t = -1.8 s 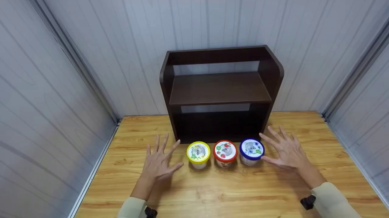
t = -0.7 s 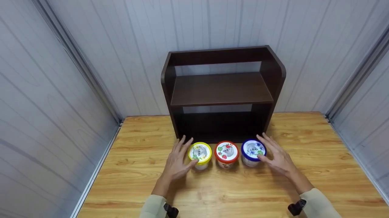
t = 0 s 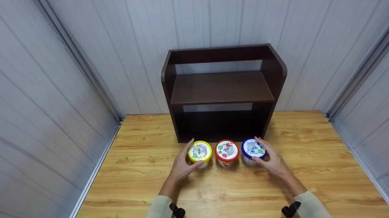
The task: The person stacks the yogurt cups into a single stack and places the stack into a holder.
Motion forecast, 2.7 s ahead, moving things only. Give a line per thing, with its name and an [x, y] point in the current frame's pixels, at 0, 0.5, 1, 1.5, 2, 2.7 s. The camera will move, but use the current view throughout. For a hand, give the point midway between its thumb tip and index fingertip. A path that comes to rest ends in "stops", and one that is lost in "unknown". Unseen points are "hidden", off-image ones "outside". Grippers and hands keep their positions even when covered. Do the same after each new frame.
yogurt cup with blue-rimmed lid: [253, 151] [253, 151] [253, 152] [253, 151] [255, 144] [252, 134]
right hand: [251, 146] [251, 148] [251, 148] [251, 147] [254, 141] [250, 131]

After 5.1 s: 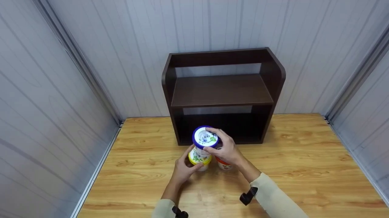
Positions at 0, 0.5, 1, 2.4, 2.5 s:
yogurt cup with blue-rimmed lid: [205, 141] [202, 145] [200, 146] stops
right hand: [203, 137] [199, 142] [197, 143] [201, 142] [202, 142]

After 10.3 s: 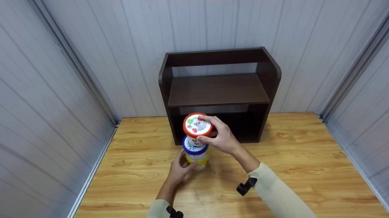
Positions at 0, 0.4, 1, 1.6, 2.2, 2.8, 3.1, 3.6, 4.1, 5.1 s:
right hand: [195, 127] [194, 128] [192, 129] [194, 128] [207, 130] [210, 141] [209, 146] [206, 153] [203, 153] [203, 153]

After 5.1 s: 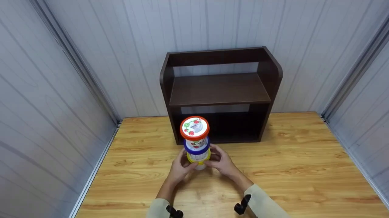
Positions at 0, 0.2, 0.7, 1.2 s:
left hand: [191, 152] [190, 152] [179, 141] [167, 120]

